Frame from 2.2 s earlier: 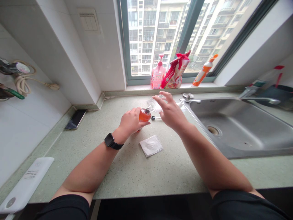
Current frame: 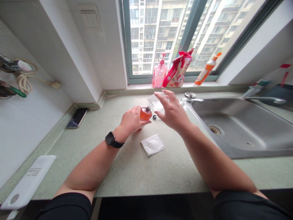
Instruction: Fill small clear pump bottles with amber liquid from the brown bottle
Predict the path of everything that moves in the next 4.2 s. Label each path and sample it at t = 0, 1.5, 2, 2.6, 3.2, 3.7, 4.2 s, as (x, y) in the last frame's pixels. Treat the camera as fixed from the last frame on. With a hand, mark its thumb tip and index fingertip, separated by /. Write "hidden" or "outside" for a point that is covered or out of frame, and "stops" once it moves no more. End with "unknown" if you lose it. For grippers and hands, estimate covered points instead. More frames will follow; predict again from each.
right hand: (157, 111)/(154, 93) (157, 110)/(152, 93) (157, 110)/(153, 91) (157, 110)/(157, 87) (157, 111)/(155, 88) (158, 111)/(154, 88) (159, 110)/(152, 89)

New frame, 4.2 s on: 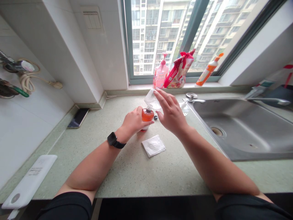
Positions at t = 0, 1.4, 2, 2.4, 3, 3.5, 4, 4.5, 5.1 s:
brown bottle of amber liquid: (147, 117) (147, 118) (147, 119) (146, 119) (146, 119) (146, 120) (146, 118) (145, 118) (129, 115)
small clear square bottle: (152, 100) (149, 100) (148, 100) (146, 100) (145, 100) (145, 101) (148, 101) (153, 103) (151, 106)
left hand: (153, 122)/(143, 115) (152, 123)/(143, 113) (152, 123)/(144, 112) (151, 123)/(142, 113) (150, 123)/(142, 113) (151, 123)/(142, 114) (151, 124)/(143, 114) (150, 123)/(142, 115) (132, 118)/(125, 112)
right hand: (160, 111)/(154, 90) (159, 110)/(149, 93) (159, 109)/(150, 93) (158, 110)/(147, 96) (156, 111)/(146, 97) (156, 111)/(145, 97) (157, 111)/(150, 92) (154, 113)/(153, 96) (152, 110)/(154, 103)

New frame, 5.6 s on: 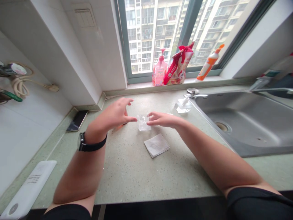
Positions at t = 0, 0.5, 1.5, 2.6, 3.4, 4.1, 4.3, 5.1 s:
small clear square bottle: (144, 123) (146, 122) (147, 123) hidden (151, 124) stops
white pump head with tube: (166, 116) (166, 116) (160, 111) (152, 113) (150, 116) stops
left hand: (136, 120)/(133, 103) (144, 129)/(142, 116) (145, 127)/(142, 119) unknown
right hand: (145, 125)/(146, 119) (159, 108)/(160, 105) (161, 116)/(161, 113) (152, 117)/(146, 109) (151, 119)/(143, 111) (152, 120)/(143, 112) (152, 119)/(143, 112) (151, 120)/(148, 118)

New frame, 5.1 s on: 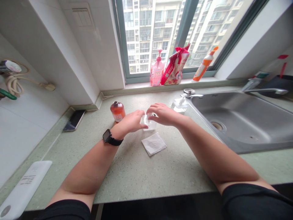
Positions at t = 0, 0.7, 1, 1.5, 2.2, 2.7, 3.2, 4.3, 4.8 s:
small clear square bottle: (149, 125) (149, 124) (150, 123) (150, 123) (150, 122) (150, 123) (149, 123) (149, 119) (96, 95)
white pump head with tube: (148, 117) (150, 117) (150, 116) (150, 117) (150, 116) (149, 116) (147, 116) (147, 115) (88, 82)
left hand: (148, 128)/(145, 118) (148, 128)/(144, 119) (148, 128)/(144, 119) (148, 128)/(144, 119) (148, 128)/(144, 119) (149, 128)/(144, 119) (148, 128)/(145, 118) (149, 124)/(145, 116) (99, 94)/(85, 86)
right hand: (148, 119)/(146, 117) (150, 104)/(150, 118) (148, 106)/(149, 116) (149, 105)/(150, 116) (148, 105)/(149, 115) (148, 119)/(148, 117) (148, 120)/(147, 116) (150, 112)/(150, 108) (159, 105)/(157, 106)

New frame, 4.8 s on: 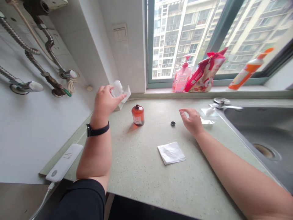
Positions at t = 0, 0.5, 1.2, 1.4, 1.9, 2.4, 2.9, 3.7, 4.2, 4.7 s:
small clear square bottle: (122, 97) (114, 114) (116, 113) stops
white pump head with tube: (117, 86) (113, 108) stops
small clear square bottle: (208, 117) (208, 117) (208, 117) (208, 117) (208, 117) (208, 117) (206, 116) (167, 124) (160, 130) (158, 130)
white pump head with tube: (212, 109) (212, 109) (212, 109) (212, 109) (212, 109) (212, 109) (212, 108) (170, 119) (162, 125) (161, 125)
left hand: (124, 97)/(114, 90) (121, 115)/(113, 113) (170, 119)/(159, 129) (173, 129)/(166, 136) (171, 131)/(169, 134) (172, 127)/(166, 136) (173, 127)/(166, 134) (173, 133)/(168, 117) (166, 138)/(159, 125) (164, 137)/(159, 125)
right hand: (181, 112)/(178, 113) (178, 113)/(176, 113) (177, 113)/(173, 116) (176, 113)/(172, 117) (179, 112)/(174, 110) (222, 111)/(229, 106) (208, 111)/(212, 112) (166, 122)/(173, 123) (160, 128)/(167, 129) (159, 128)/(160, 125)

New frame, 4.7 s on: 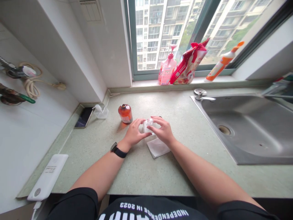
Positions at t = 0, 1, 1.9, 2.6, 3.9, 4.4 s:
white pump head with tube: (149, 123) (151, 123) (150, 122) (155, 117) (166, 117) (167, 118)
right hand: (147, 126)/(148, 123) (150, 125)/(152, 117) (151, 125)/(151, 122) (152, 121)/(151, 117) (164, 118)/(165, 116) (165, 121)/(165, 118)

